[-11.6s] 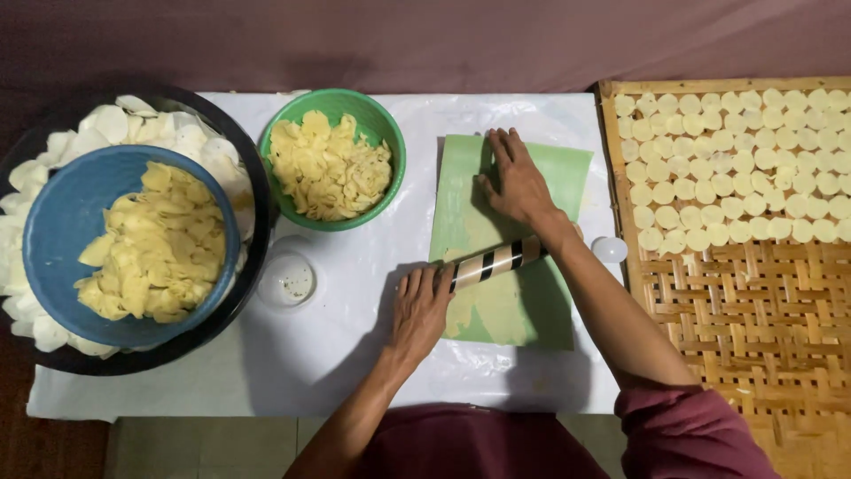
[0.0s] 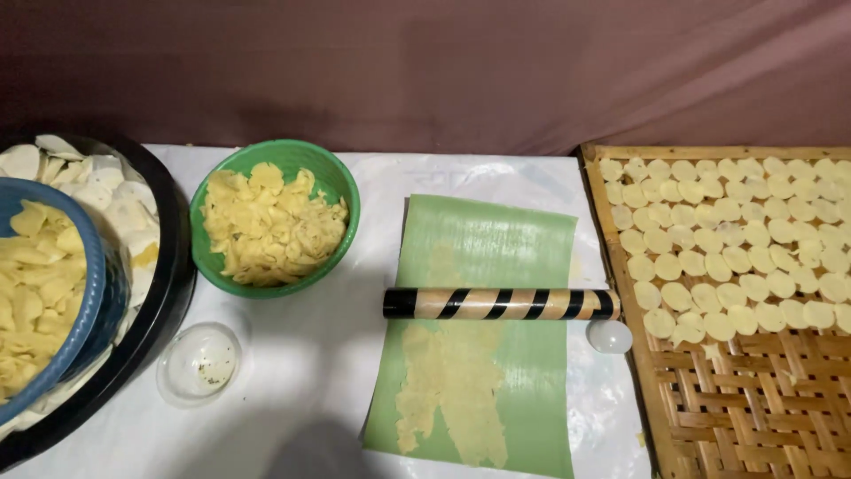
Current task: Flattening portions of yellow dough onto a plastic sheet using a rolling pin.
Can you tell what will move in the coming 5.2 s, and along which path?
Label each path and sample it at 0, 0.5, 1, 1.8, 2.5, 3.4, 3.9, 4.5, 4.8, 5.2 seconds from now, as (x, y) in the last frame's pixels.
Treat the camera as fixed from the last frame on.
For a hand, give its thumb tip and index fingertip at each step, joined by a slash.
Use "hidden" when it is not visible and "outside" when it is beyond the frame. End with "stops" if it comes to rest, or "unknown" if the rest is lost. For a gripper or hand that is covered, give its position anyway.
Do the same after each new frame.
black-striped rolling pin: (500, 303) (500, 303) (500, 303) (447, 373) (420, 331) (429, 333) (425, 331) (436, 316) (428, 326) (418, 339)
green basket of yellow dough: (274, 217) (274, 217) (274, 217) (274, 217) (274, 217) (272, 167) (296, 209) (311, 225) (328, 209) (318, 207)

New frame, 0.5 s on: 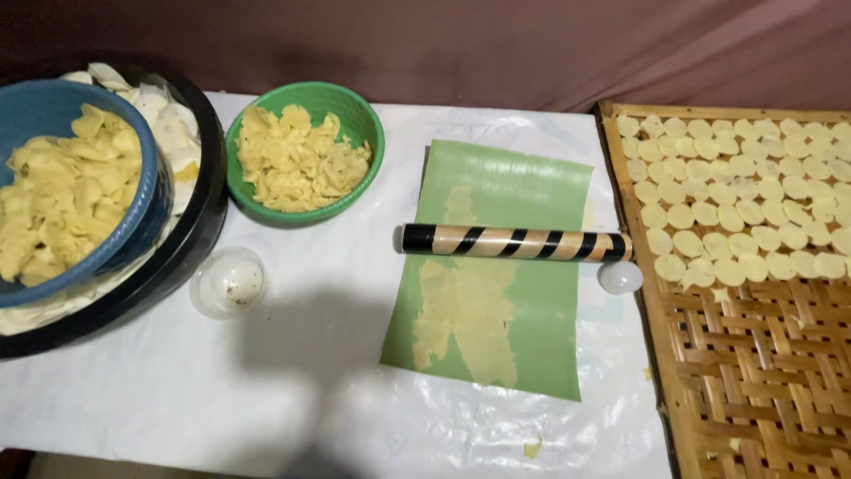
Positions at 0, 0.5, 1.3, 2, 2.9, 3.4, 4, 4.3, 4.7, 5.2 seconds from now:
black-striped rolling pin: (515, 243) (515, 243) (464, 333) (438, 295) (447, 298) (442, 298) (452, 285) (446, 291) (438, 299) (426, 283)
green basket of yellow dough: (304, 152) (304, 152) (304, 152) (304, 152) (276, 138) (294, 173) (317, 191) (335, 176) (331, 174) (324, 187)

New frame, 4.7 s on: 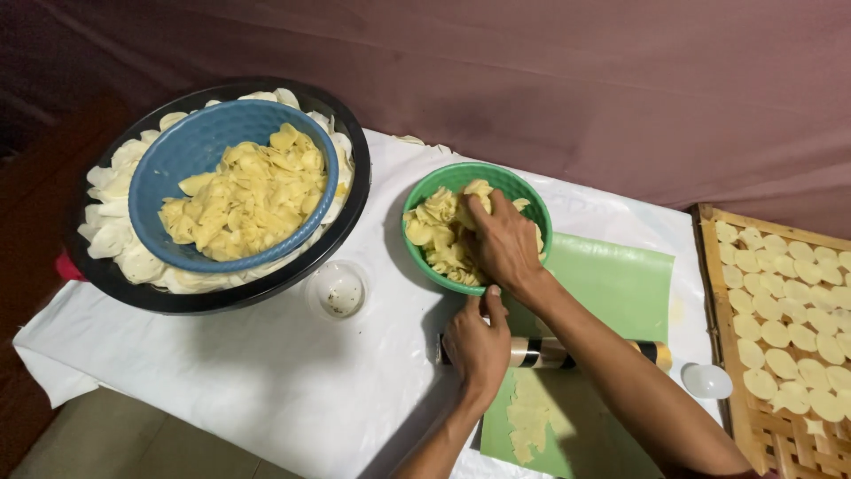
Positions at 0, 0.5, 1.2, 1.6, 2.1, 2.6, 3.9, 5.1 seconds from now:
black-striped rolling pin: (552, 353) (539, 336) (536, 333) (540, 328) (541, 331) (541, 311) (573, 401) (595, 427)
green basket of yellow dough: (476, 228) (461, 235) (436, 250) (430, 249) (436, 256) (446, 259) stops
left hand: (495, 288)/(500, 304) (472, 304)/(489, 317) (511, 341)/(490, 342) (506, 336)/(493, 331) (528, 365)/(494, 333) (538, 358)/(500, 357) (545, 424)/(557, 382) (582, 445)/(585, 399)
right hand: (464, 229)/(472, 201) (452, 272)/(444, 263) (449, 294)/(483, 276) (462, 229)/(445, 193) (476, 208)/(467, 197) (644, 412)/(644, 385) (756, 448)/(780, 438) (643, 412)/(649, 366)

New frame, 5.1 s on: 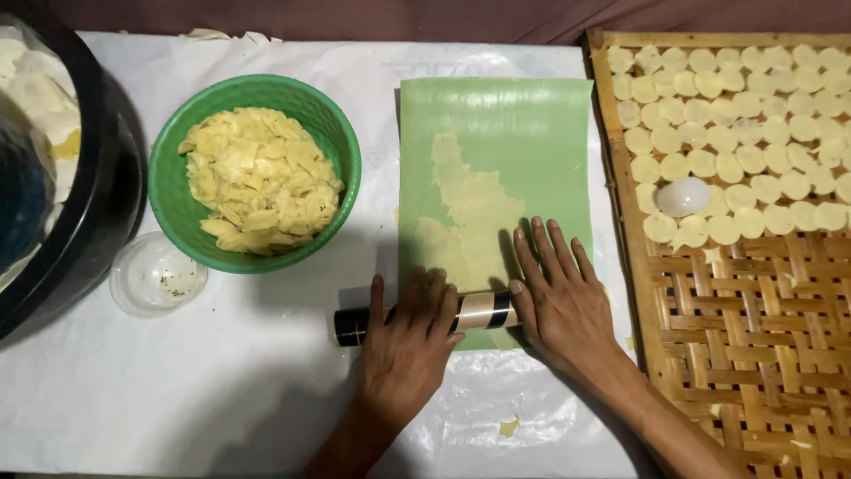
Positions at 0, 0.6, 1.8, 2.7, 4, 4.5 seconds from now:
black-striped rolling pin: (468, 313) (462, 288) (464, 299) (489, 353) (483, 293) (440, 284)
small piece of yellow dough: hidden hidden hidden hidden (485, 339) (482, 318)
left hand: (460, 333)/(452, 288) (454, 284)/(433, 236) (444, 273)/(424, 225) (467, 392)/(464, 349) (440, 374)/(423, 336) (417, 360)/(409, 328)
right hand: (514, 283)/(516, 231) (493, 248)/(502, 195) (493, 261)/(504, 207) (571, 379)/(536, 337) (485, 347)/(489, 335) (485, 319)/(482, 311)

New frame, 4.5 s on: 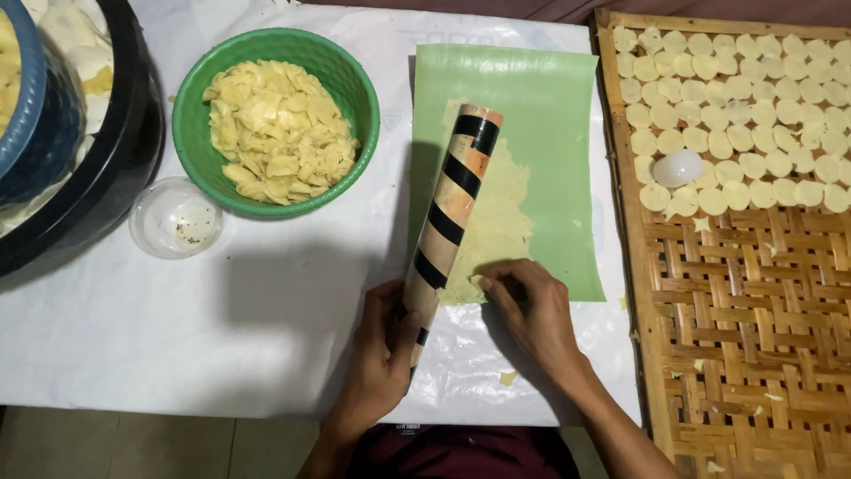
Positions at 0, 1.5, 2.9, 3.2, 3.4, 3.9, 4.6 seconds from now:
black-striped rolling pin: (439, 243) (437, 225) (474, 272) (476, 264) (474, 267) (473, 256) (496, 293)
left hand: (414, 315)/(406, 287) (404, 300)/(391, 263) (420, 297)/(447, 255) (425, 291)/(448, 248) (455, 288)/(446, 241) (443, 231)/(407, 185) (476, 320)/(460, 279)
right hand: (480, 281)/(478, 275) (464, 264)/(452, 253) (496, 232)/(503, 196) (504, 225)/(501, 178) (501, 227)/(499, 181) (498, 223)/(497, 175) (540, 298)/(537, 258)

